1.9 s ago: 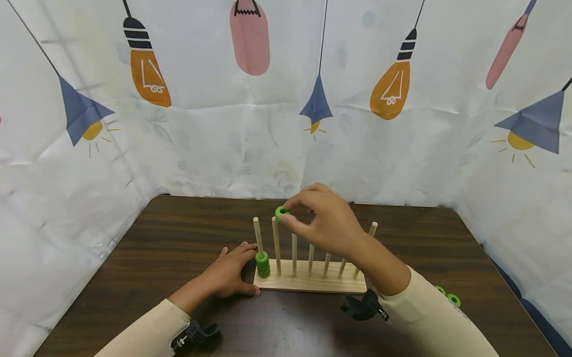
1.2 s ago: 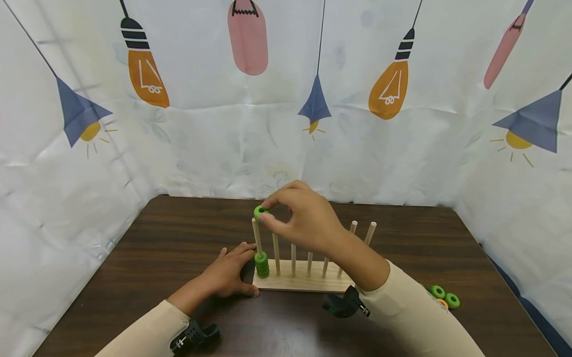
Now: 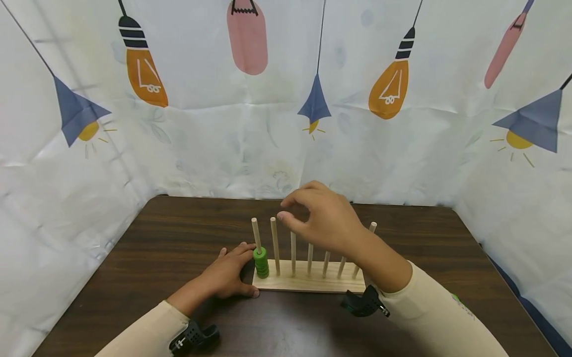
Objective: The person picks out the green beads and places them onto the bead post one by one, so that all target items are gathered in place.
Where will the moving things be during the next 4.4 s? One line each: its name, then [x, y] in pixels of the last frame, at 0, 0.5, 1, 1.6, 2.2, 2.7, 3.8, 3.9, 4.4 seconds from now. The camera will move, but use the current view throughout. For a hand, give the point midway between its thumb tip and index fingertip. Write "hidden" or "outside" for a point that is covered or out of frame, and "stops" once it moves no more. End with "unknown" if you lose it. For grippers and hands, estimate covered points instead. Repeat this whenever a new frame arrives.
green wooden bead: [418, 289] [418, 289] [418, 289] [418, 289] [418, 289] [416, 288] [417, 273] [417, 268] [409, 245]
right hand: [272, 216] [329, 210] [376, 213] [397, 248] [406, 284] [415, 300] [411, 282] [410, 276] [403, 251]

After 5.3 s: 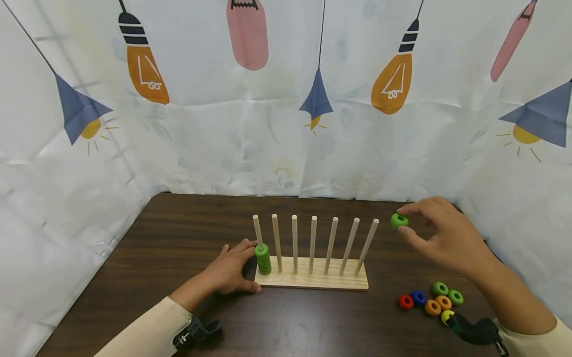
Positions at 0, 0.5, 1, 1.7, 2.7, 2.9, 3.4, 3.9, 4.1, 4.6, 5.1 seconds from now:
green wooden bead: [399, 221] [389, 217] [381, 214] [366, 216] [345, 216] [341, 216] [329, 216] [319, 216] [313, 215] [301, 213] [288, 214]
right hand: [394, 226] [385, 221] [375, 218] [360, 219] [339, 220] [335, 220] [323, 220] [311, 220] [306, 219] [292, 217] [279, 218]

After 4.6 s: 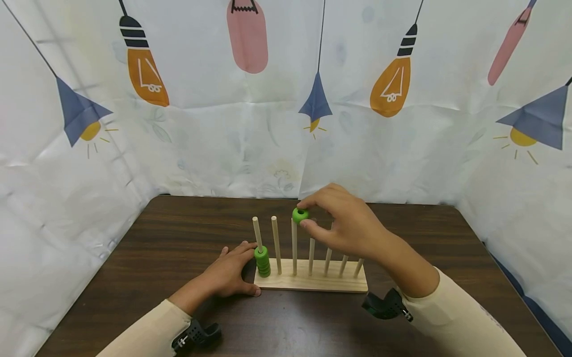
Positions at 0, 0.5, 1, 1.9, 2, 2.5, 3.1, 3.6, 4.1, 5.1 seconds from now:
green wooden bead: [300, 215] [288, 216] [277, 215] [254, 215] [253, 215] [260, 246] stops
right hand: [291, 219] [279, 220] [268, 218] [244, 219] [243, 219] [250, 216] [321, 205] [369, 208] [396, 233] [428, 288]

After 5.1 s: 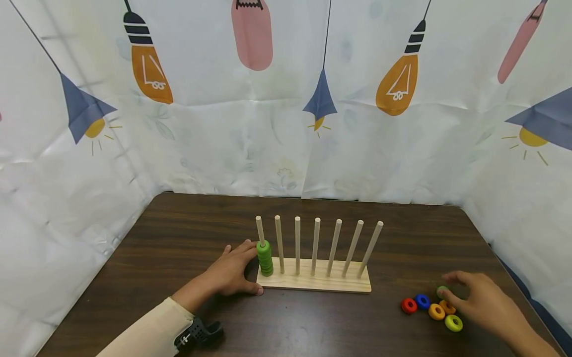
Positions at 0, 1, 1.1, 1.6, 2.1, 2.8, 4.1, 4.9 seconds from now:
green wooden bead: [443, 292] [440, 285] [439, 284] [422, 268] [411, 245] [404, 227] [389, 217] [372, 219]
right hand: [433, 290] [431, 290] [430, 288] [412, 275] [403, 252] [396, 233] [378, 221] [361, 224]

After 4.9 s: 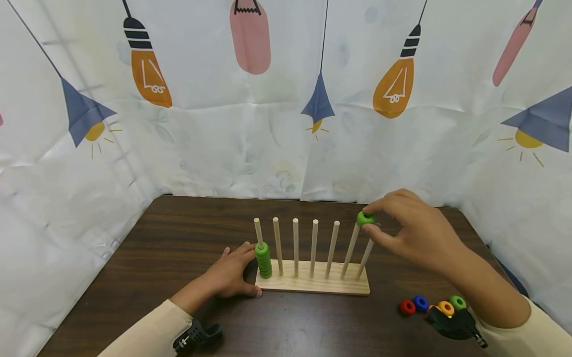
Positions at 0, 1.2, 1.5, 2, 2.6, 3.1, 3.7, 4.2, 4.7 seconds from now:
green wooden bead: [366, 219] [338, 219] [331, 219] [319, 217] [305, 217] [292, 217] [277, 215] [261, 215] [255, 217]
right hand: [358, 225] [329, 224] [323, 223] [311, 223] [294, 223] [281, 223] [265, 220] [250, 220] [244, 223]

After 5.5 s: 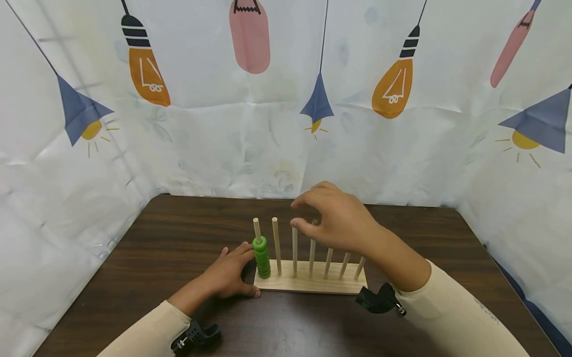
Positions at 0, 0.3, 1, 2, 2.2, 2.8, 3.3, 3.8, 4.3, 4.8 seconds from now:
green wooden bead: [455, 302] [455, 302] [455, 302] [455, 302] [455, 302] [455, 302] [454, 302] [453, 299] [437, 278] [422, 260]
right hand: [284, 219] [315, 218] [372, 220] [418, 257] [427, 267] [445, 297] [448, 306] [446, 306] [430, 287] [416, 266]

